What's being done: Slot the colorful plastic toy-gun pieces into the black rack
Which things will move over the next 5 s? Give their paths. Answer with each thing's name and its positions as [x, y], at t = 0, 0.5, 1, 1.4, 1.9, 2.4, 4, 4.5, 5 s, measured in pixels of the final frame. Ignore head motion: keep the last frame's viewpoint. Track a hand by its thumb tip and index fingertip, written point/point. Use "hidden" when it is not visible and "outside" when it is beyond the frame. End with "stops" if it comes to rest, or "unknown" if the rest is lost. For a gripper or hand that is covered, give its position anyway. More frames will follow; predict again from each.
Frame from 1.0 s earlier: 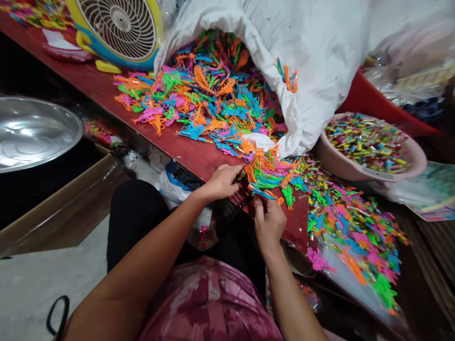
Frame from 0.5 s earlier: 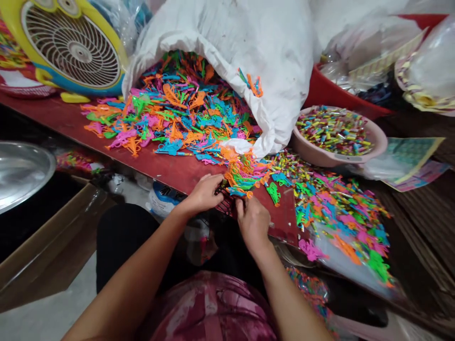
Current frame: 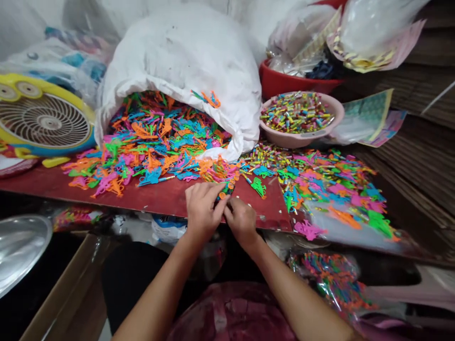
black plastic grid rack: [220, 204] [221, 213] [230, 205] [228, 208] [228, 208] [218, 205] [241, 207] [243, 204] [249, 203]
green toy gun: [258, 187] [258, 187] [258, 187] [258, 187] [258, 187] [258, 187] [258, 187] [263, 184] [279, 187]
left hand: [228, 197]/[225, 185] [230, 191]/[230, 182] [234, 191]/[235, 178] [237, 191]/[234, 175] [235, 188]/[234, 173] [205, 201]/[201, 198] [221, 198]/[213, 178] [221, 207]/[212, 193] unknown
right hand: [226, 204]/[226, 207] [225, 202]/[225, 206] [227, 201]/[229, 200] [228, 203]/[228, 198] [235, 203]/[230, 191] [233, 204]/[233, 203] [274, 194]/[269, 193] [276, 193]/[273, 190] [294, 190]/[288, 186]

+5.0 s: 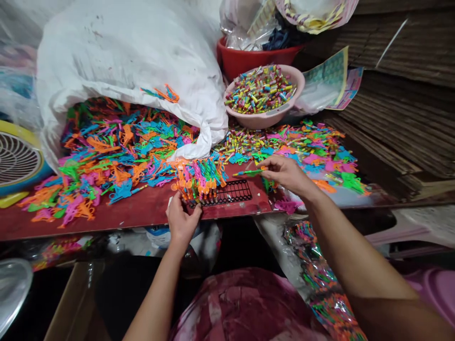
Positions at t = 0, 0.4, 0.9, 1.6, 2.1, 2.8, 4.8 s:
black plastic grid rack: [221, 195] [223, 193] [223, 193] [213, 197] [213, 196] [212, 196] [219, 190]
green toy gun: [250, 172] [256, 193] [237, 216] [232, 188] [222, 185] [221, 183] hidden
right hand: [263, 172]/[257, 169] [257, 175]/[260, 179] [240, 229]/[237, 226] [226, 198]/[231, 205] [221, 198]/[225, 206] [222, 197]/[227, 203] [236, 210]/[232, 208]

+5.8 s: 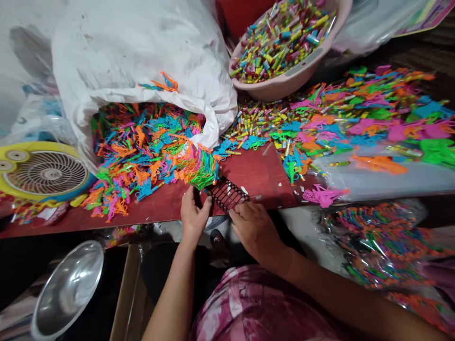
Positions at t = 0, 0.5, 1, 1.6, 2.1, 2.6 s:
black plastic grid rack: [221, 192] [213, 195] [216, 197] [212, 197] [205, 202] [208, 204]
orange and blue toy gun pair: hidden hidden hidden [255, 179] [219, 193] [222, 186]
left hand: [210, 197]/[202, 186] [203, 196]/[199, 198] [203, 195]/[198, 199] [199, 195]/[200, 188] [195, 198]/[200, 185] [195, 199]/[197, 182]
right hand: [233, 220]/[230, 218] [304, 174]/[294, 170] [321, 166]/[322, 169] [239, 185]/[238, 178] [211, 198]/[215, 195] [214, 194]/[219, 195]

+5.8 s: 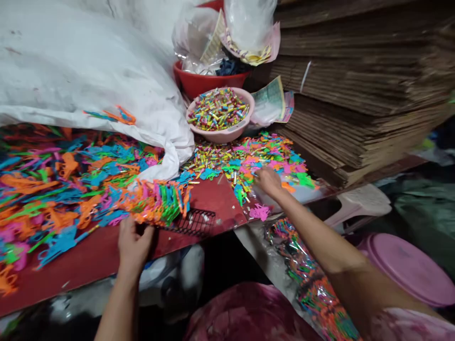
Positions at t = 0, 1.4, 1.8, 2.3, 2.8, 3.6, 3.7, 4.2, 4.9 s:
pink and orange toy gun pair: [255, 172] [215, 214] [213, 204] [204, 202] [204, 203] [206, 202] [206, 202] [203, 203] hidden
right hand: [258, 177]/[258, 177] [206, 218]/[201, 213] [201, 217]/[206, 221] [197, 216]/[203, 218] [198, 217]/[202, 221] [198, 217]/[206, 223] [198, 216]/[207, 224] [196, 217]/[203, 220] [198, 216]/[207, 220]

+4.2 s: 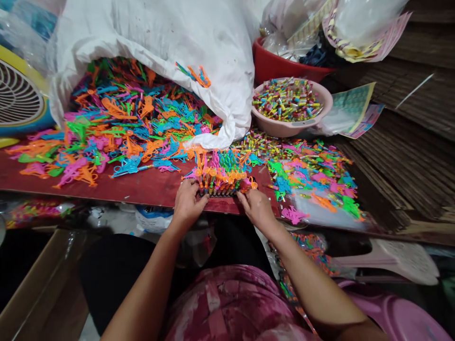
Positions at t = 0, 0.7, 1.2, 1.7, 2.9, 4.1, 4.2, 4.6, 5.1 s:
black plastic grid rack: [225, 189] [226, 189] [225, 190] [225, 186] [230, 191] [221, 195] [225, 196] [222, 189] [204, 190]
left hand: [207, 194]/[207, 190] [207, 195]/[204, 194] [206, 196]/[203, 195] [207, 199]/[202, 192] [220, 194]/[213, 205] [216, 199]/[202, 196] [216, 198]/[202, 196] [213, 192]/[202, 191] [189, 198]/[187, 193]
right hand: [238, 192]/[240, 197] [239, 192]/[244, 199] [237, 195]/[239, 199] [231, 194]/[232, 194] [245, 193]/[243, 197] [235, 192]/[226, 188] [244, 192]/[235, 186] [278, 197]/[269, 191] [270, 201]/[262, 196]

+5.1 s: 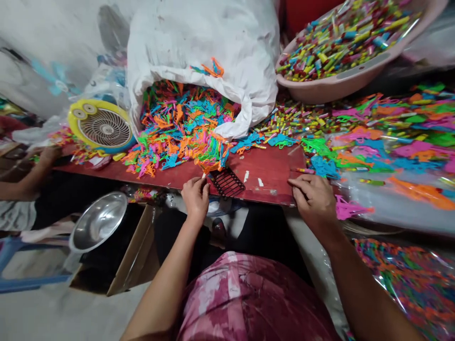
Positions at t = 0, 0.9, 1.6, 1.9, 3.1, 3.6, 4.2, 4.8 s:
black plastic grid rack: [221, 177] [222, 179] [222, 178] [222, 178] [214, 176] [214, 176] [222, 177] [232, 178]
blue toy gun with pink barrel: [323, 167] [323, 167] [323, 167] [323, 167] [274, 177] [272, 174] [272, 167] [284, 160]
left hand: [207, 184]/[208, 180] [211, 190]/[215, 182] [222, 188]/[218, 183] [219, 188]/[217, 182] [263, 187]/[260, 188] [257, 195]/[259, 196] [202, 173]/[186, 155] [216, 174]/[202, 155]
right hand: [296, 187]/[287, 181] [294, 188]/[286, 182] [336, 181]/[333, 176] [336, 175]/[333, 173] [276, 183]/[274, 167] [255, 194]/[258, 197] [247, 183]/[252, 182] [258, 176]/[266, 177]

